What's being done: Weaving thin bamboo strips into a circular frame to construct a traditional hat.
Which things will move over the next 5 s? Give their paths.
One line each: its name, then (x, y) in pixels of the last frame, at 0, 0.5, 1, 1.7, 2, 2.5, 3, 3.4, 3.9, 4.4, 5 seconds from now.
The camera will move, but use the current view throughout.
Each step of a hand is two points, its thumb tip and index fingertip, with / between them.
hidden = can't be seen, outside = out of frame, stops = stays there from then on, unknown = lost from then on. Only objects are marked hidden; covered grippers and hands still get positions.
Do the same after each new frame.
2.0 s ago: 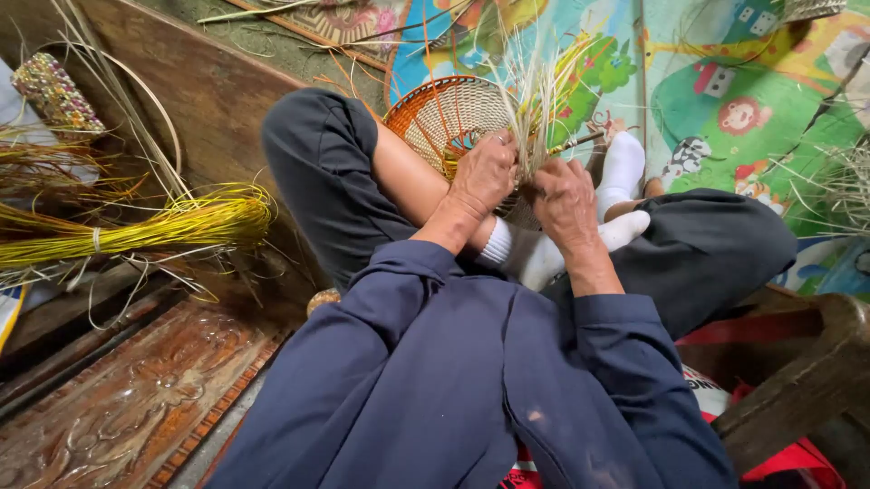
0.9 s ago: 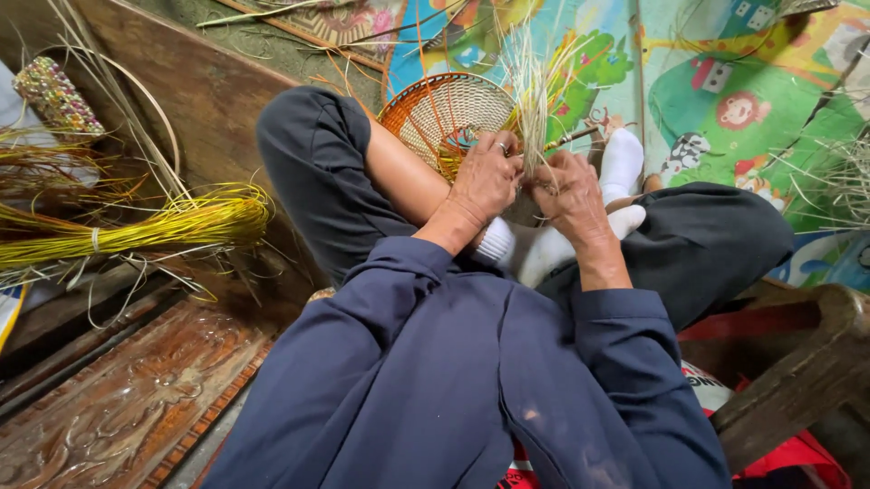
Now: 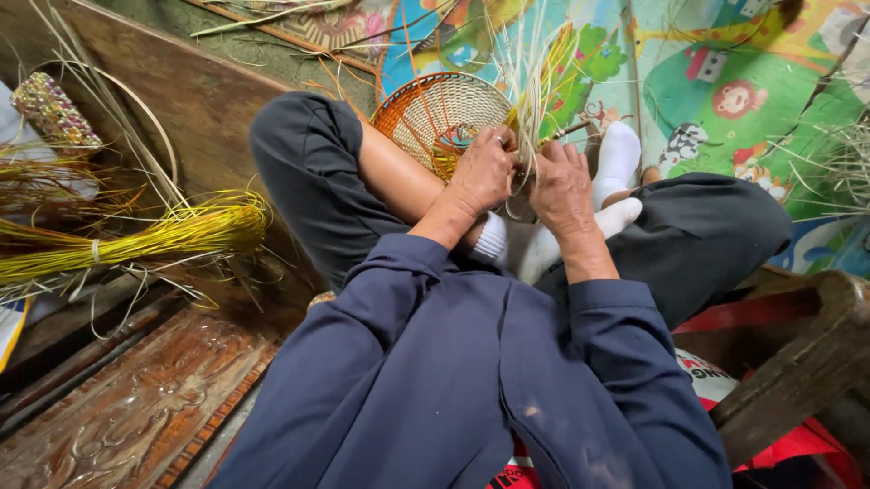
right hand: (530, 171)/(529, 175) (528, 171)/(528, 182) (526, 157)/(541, 163) (528, 160)/(538, 169) (527, 162)/(543, 167) (543, 160)/(550, 165) (528, 167)/(536, 169) (539, 159)/(548, 164) (546, 169)/(545, 174) (534, 165)/(544, 168) (539, 160)/(550, 169)

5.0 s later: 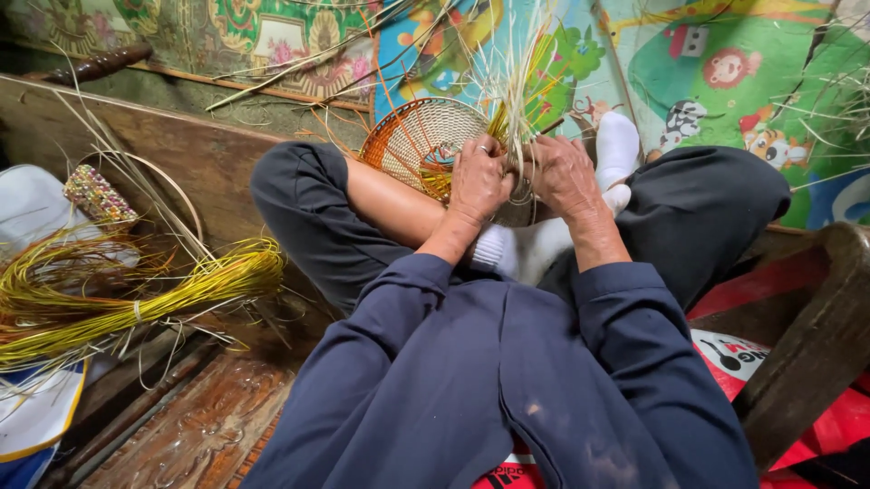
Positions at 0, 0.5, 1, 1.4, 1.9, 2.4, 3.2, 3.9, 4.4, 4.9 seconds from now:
right hand: (516, 163)/(529, 170) (522, 174)/(531, 178) (516, 163)/(527, 171) (523, 169)/(528, 171) (532, 176)/(534, 181) (522, 176)/(524, 172) (519, 170)/(518, 165) (519, 146)/(515, 135) (524, 172)/(520, 165) (534, 183)/(531, 184)

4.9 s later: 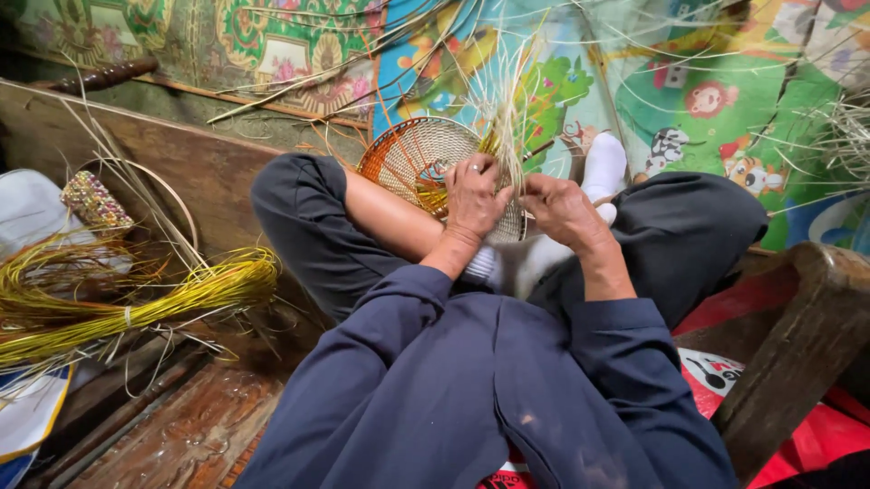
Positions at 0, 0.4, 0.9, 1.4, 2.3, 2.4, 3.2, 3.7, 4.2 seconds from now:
woven piece with pale bamboo strips: (511, 179) (508, 178) (504, 192) (510, 195) (513, 201) (513, 200) (514, 207) stops
left hand: (512, 191)/(501, 178) (522, 147)/(517, 138) (474, 58)/(471, 47) (447, 20)/(443, 2) (516, 192)/(519, 176) (519, 196)/(525, 176) (518, 187)/(513, 178) stops
right hand: (528, 202)/(526, 203) (517, 160)/(511, 148) (535, 253)/(524, 286) (615, 355)/(627, 362) (544, 174)/(537, 176) (541, 177)/(535, 180) (522, 184)/(525, 182) (516, 180)/(520, 182) (520, 195)/(516, 187)

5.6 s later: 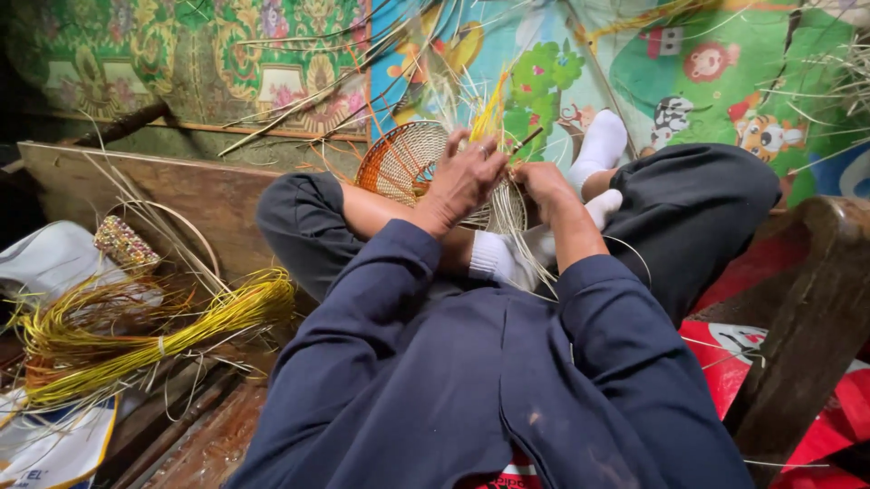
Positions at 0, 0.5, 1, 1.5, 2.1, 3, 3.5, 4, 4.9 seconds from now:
woven piece with pale bamboo strips: (506, 198) (506, 204) (506, 211) (507, 205) (504, 202) (505, 217) (507, 201) stops
left hand: (511, 169)/(500, 163) (507, 180)/(499, 179) (570, 144)/(573, 145) (520, 168)/(503, 173) (505, 168)/(498, 165) (565, 157)/(591, 143) (506, 169)/(503, 177) (511, 160)/(508, 155) (503, 179)/(486, 181)

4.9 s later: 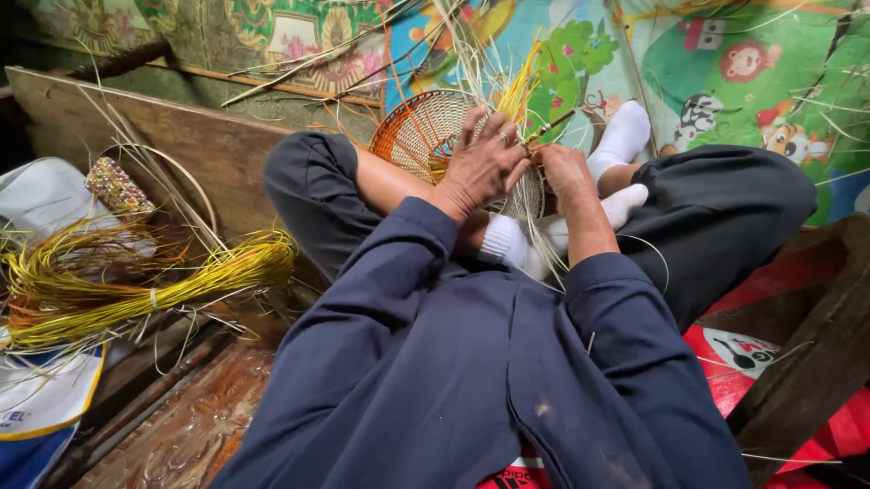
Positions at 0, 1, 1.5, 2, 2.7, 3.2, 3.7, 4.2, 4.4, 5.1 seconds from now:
left hand: (530, 158)/(512, 159) (528, 168)/(524, 162) (423, 93)/(418, 98) (520, 160)/(503, 161) (500, 166)/(492, 172) (519, 162)/(522, 161) (492, 171)/(489, 172) (487, 171)/(482, 180) stops

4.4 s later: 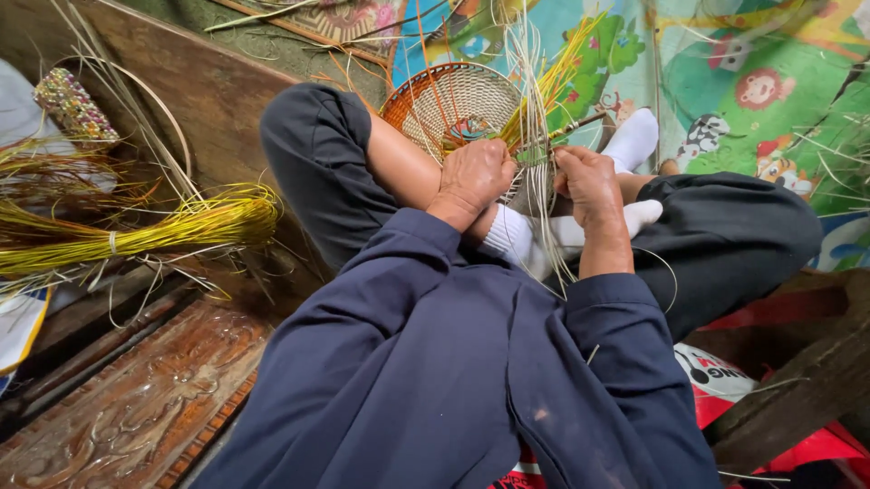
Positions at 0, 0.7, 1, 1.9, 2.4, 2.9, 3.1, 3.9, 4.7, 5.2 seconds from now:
left hand: (506, 161)/(499, 169) (507, 163)/(499, 170) (507, 166)/(501, 173) (506, 161)/(497, 172) (530, 149)/(518, 140) (542, 137)/(536, 140) (562, 151)/(533, 141) (527, 150)/(528, 149) (490, 169)/(484, 158) (498, 161)/(492, 156)
right hand: (559, 153)/(553, 148) (555, 153)/(555, 150) (541, 153)/(553, 137) (509, 165)/(534, 143) (526, 158)/(537, 143) (530, 154)/(542, 146) (531, 152)/(548, 130) (532, 158)/(543, 137) (551, 151)/(553, 133) (541, 154)/(545, 146)

